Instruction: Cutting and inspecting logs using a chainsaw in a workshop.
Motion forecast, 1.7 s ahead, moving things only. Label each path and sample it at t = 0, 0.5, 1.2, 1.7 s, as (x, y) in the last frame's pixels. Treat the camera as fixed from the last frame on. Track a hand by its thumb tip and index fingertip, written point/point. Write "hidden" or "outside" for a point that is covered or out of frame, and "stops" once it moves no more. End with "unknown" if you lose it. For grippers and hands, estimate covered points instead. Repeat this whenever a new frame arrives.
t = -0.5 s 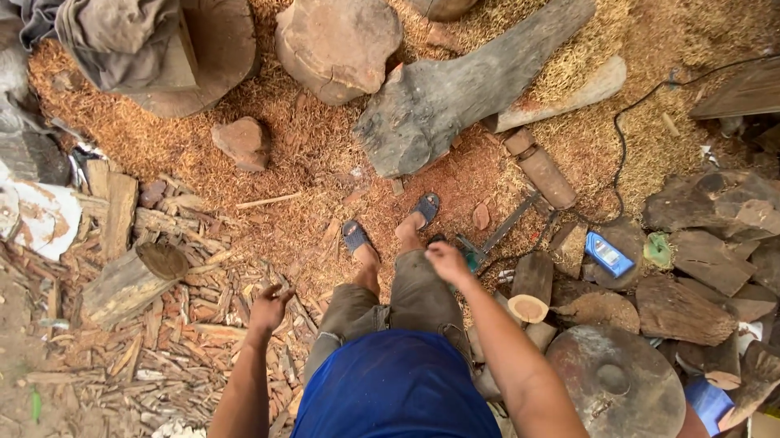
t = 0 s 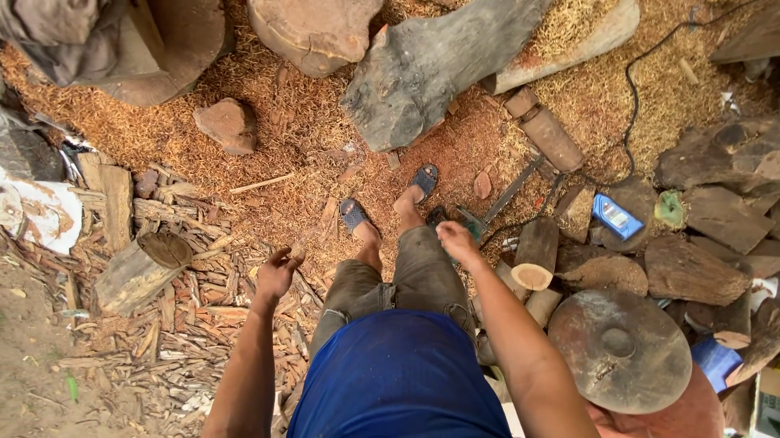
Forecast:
large gray weathered log: (433, 63) (433, 63) (433, 63) (424, 94)
left hand: (302, 253)/(288, 248) (317, 230)/(300, 227) (320, 131)/(322, 134) (348, 94)/(343, 97)
right hand: (438, 230)/(438, 226) (458, 207)/(458, 205) (462, 174)/(456, 183) (408, 180)/(399, 181)

